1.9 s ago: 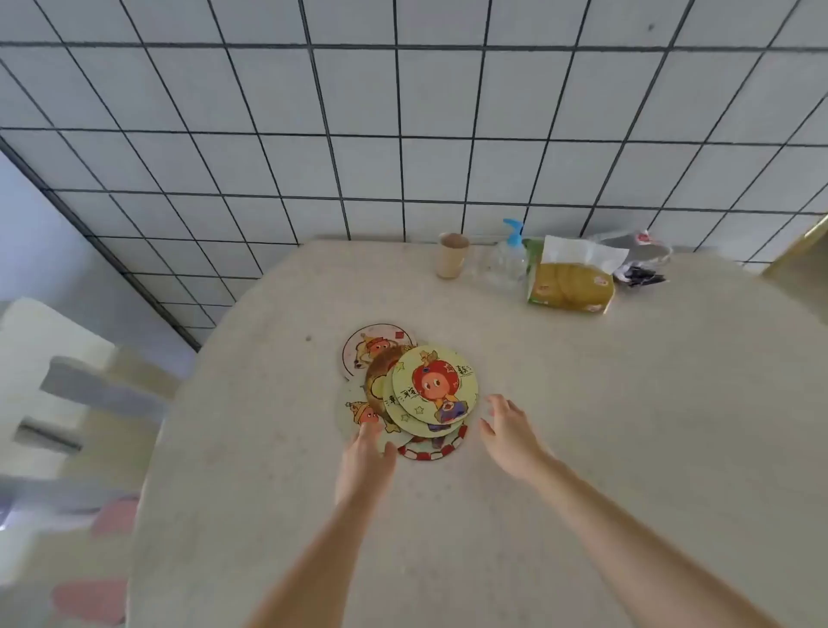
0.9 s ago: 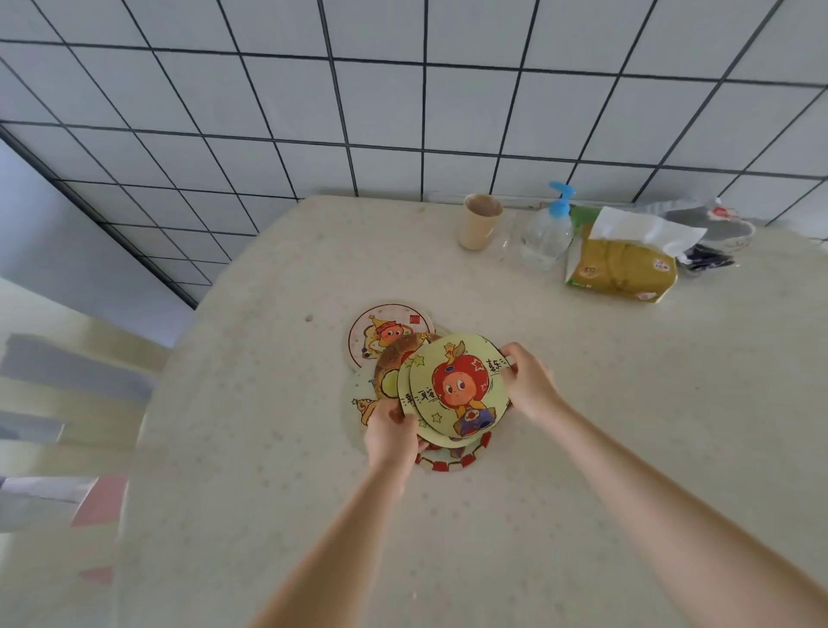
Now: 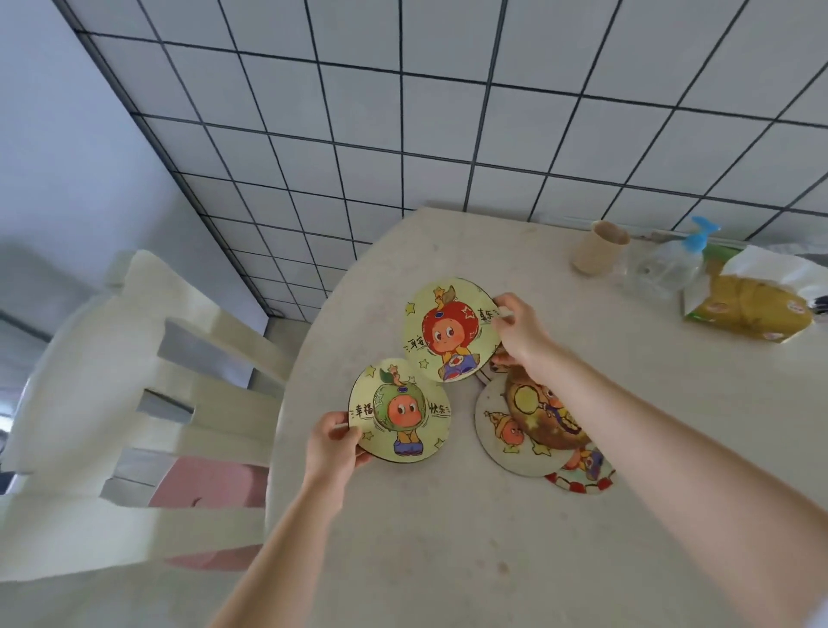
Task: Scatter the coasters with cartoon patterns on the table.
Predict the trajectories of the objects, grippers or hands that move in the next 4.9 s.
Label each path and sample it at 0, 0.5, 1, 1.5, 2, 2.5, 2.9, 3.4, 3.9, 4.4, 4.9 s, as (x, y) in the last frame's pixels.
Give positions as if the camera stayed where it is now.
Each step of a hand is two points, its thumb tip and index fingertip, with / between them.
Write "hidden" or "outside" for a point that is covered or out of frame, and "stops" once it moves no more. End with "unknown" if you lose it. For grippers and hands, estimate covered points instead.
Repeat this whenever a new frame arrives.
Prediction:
green coaster with red apple character: (452, 330) (419, 314) (421, 323) stops
green coaster with green apple character: (400, 412) (396, 424) (400, 439) (400, 446) stops
brown cartoon coaster: (546, 405) (546, 405) (546, 405) (546, 405) (546, 405) (568, 402) (569, 402) (549, 418) (539, 513) outside outside
pale Twinkle Twinkle coaster: (512, 433) (512, 433) (512, 433) (512, 433) (512, 433) (512, 433) (522, 435) (503, 449) (481, 528) outside outside
left hand: (356, 431)/(359, 421) (359, 459)/(361, 447) (360, 478)/(363, 466) (382, 496)/(379, 478) (449, 502)/(459, 507) (499, 469)/(503, 465) (503, 456)/(508, 448) (514, 438)/(486, 427) (504, 536)/(475, 504) outside outside
right hand: (496, 315)/(484, 307) (457, 296)/(443, 290) (472, 317)/(476, 300) (534, 397)/(531, 381) (604, 421)/(598, 411) (606, 404)/(606, 396) (598, 399)/(593, 388) (581, 433)/(581, 418) (572, 512)/(579, 494) outside outside

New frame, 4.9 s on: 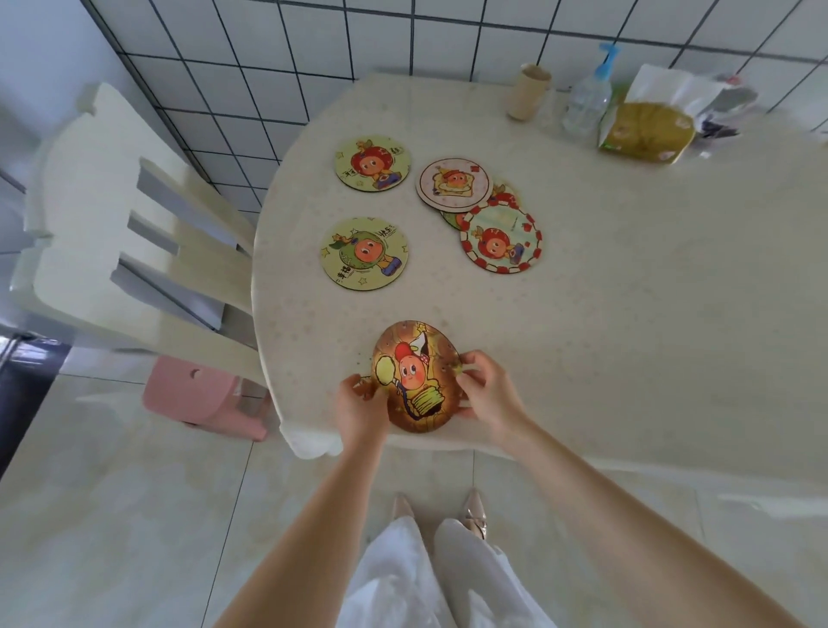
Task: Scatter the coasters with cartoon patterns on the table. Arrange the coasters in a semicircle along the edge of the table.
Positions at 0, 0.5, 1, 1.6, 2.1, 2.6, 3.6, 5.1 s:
brown cartoon coaster: (417, 375) (534, 390) (556, 402) (545, 393) stops
pale Twinkle Twinkle coaster: (383, 381) (400, 379) stops
pink coaster with toast character: (454, 184) (454, 184) (454, 184) (454, 184) (454, 184) (454, 184) (471, 165) (701, 378)
coaster with red striped rim: (501, 237) (501, 237) (501, 237) (501, 237) (508, 231) (488, 198) (509, 186) (747, 440)
left hand: (382, 390)/(360, 377) (487, 387)/(489, 371) (518, 384)/(512, 368) (482, 294)/(480, 278) (471, 238)/(457, 225) (447, 195)/(444, 191) (466, 193)/(458, 189) (673, 410)/(660, 394)
right hand: (461, 372)/(453, 366) (588, 397)/(580, 389) (628, 424)/(611, 425) (598, 291)/(585, 293) (544, 219)/(545, 208) (513, 181)/(509, 187) (526, 166)/(521, 170) (755, 428)/(750, 424)

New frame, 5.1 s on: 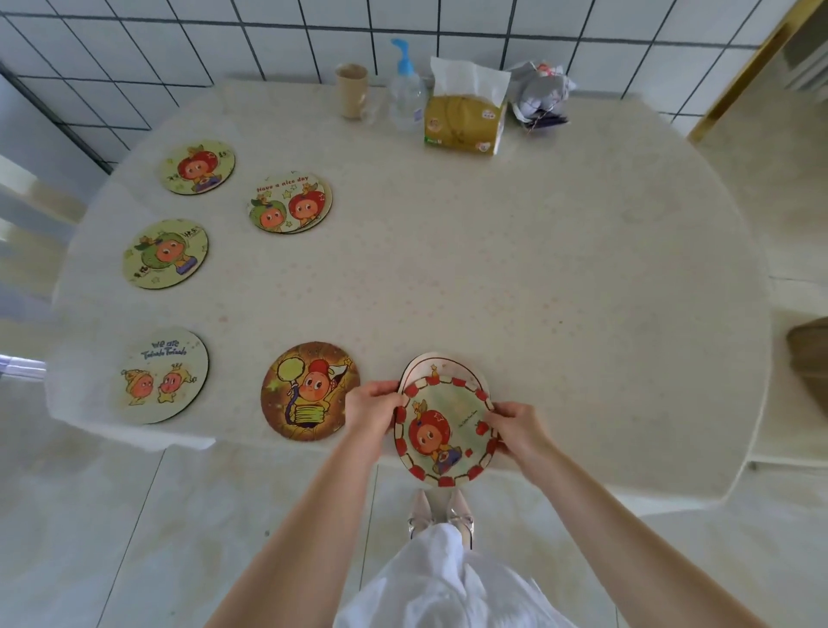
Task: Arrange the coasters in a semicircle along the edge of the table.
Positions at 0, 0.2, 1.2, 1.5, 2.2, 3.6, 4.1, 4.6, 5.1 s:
pink coaster with toast character: (440, 369) (436, 395) stops
coaster with red striped rim: (445, 430) (444, 427) (635, 432) (619, 417) (608, 403) stops
Have a nice day coaster: (291, 203) (291, 203) (291, 203) (291, 203) (291, 203) (283, 201) (383, 257) (627, 347) (692, 314)
tan coaster with cartoon strip: hidden hidden hidden hidden hidden (344, 243) (436, 299) (632, 328) (678, 359)
left hand: (402, 400)/(400, 385) (398, 404)/(387, 384) (585, 444)/(588, 438) (563, 429)/(560, 420) (409, 313)/(411, 304) (264, 205)/(259, 199) (355, 261)/(350, 253) (587, 349)/(582, 336) (645, 310)/(645, 298)
right hand: (486, 419)/(476, 414) (487, 421)/(479, 412) (640, 382)/(629, 377) (635, 366)/(620, 363) (492, 248)/(483, 255) (303, 187)/(310, 182) (416, 243)/(417, 225) (670, 336)/(679, 335) (736, 305)/(738, 306)

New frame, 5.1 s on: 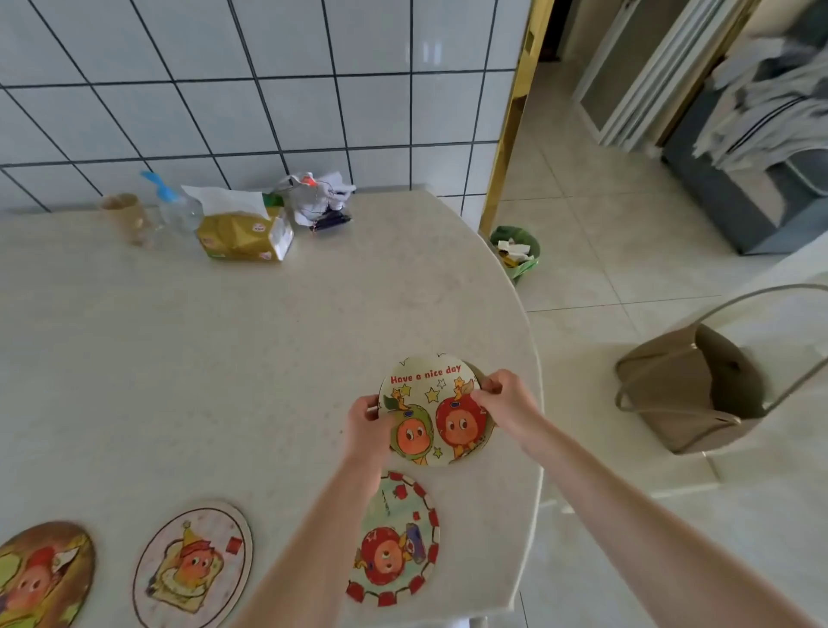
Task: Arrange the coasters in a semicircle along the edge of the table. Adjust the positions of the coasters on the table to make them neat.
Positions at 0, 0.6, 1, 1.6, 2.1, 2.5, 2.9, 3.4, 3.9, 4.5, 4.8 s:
Have a nice day coaster: (433, 410) (453, 377) (446, 351) (427, 267) (419, 264) stops
tan coaster with cartoon strip: (483, 434) (461, 427) (447, 424) (447, 424) (447, 424) (447, 424) (447, 424) (449, 402) (453, 395) (438, 378) (438, 377)
left hand: (394, 414)/(391, 401) (429, 398)/(425, 392) (414, 365)/(413, 354) (399, 263)/(395, 252) (382, 254)/(379, 244) (386, 266)/(379, 260) (403, 282)/(387, 273) (417, 370)/(406, 361) (416, 387)/(414, 382) (394, 373)/(398, 369) (391, 386)/(394, 382)
right hand: (474, 392)/(480, 390) (472, 341)/(478, 340) (466, 318)/(474, 315) (456, 257)/(457, 253) (459, 258)/(454, 265) (458, 256)/(455, 257) (466, 261)/(458, 260) (484, 371)/(484, 348) (486, 349)/(477, 344) (472, 343)/(466, 335) (471, 346)/(465, 338)

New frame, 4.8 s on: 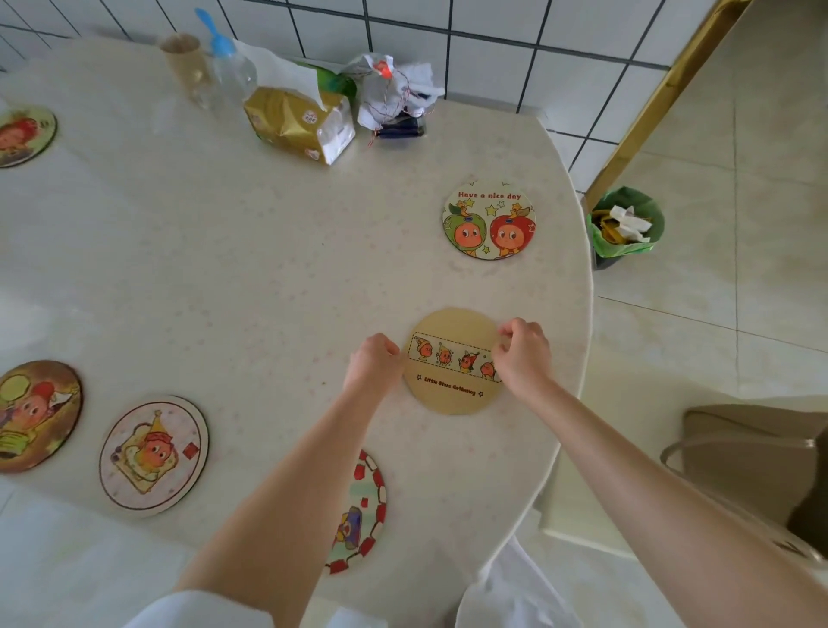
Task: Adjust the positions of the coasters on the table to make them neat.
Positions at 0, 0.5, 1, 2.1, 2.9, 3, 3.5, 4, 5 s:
pink coaster with toast character: (154, 454) (154, 454) (154, 454) (171, 449) (154, 463) (159, 465) (169, 457) stops
coaster with red striped rim: (354, 515) (354, 515) (355, 489) (347, 498) (338, 502) (339, 503) (357, 506) stops
tan coaster with cartoon strip: (454, 361) (476, 348) stops
left hand: (393, 357)/(399, 353) (244, 474)/(255, 462) (111, 497)/(105, 472) (118, 489)/(100, 470) (118, 497)/(99, 501) (122, 502)/(108, 501) (36, 489)/(50, 474) outside outside
right hand: (503, 346)/(501, 332) (366, 466)/(378, 442) (366, 462)/(374, 449) (351, 560)/(354, 553) (352, 572)/(346, 565) (351, 573)/(348, 570) (177, 499)/(175, 508) (33, 455)/(18, 459) (35, 439)/(47, 425)

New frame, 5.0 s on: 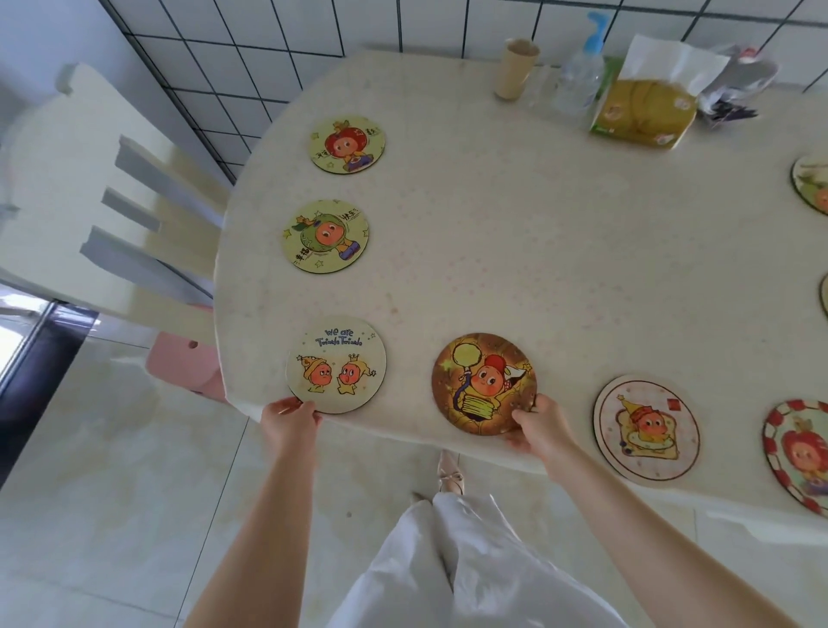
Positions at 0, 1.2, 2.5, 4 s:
left hand: (312, 408)/(303, 400) (287, 333)/(277, 323) (316, 196)/(317, 189) (310, 143)/(311, 140)
right hand: (516, 415)/(511, 403) (457, 311)/(463, 317) (365, 217)/(363, 222) (384, 147)/(380, 153)

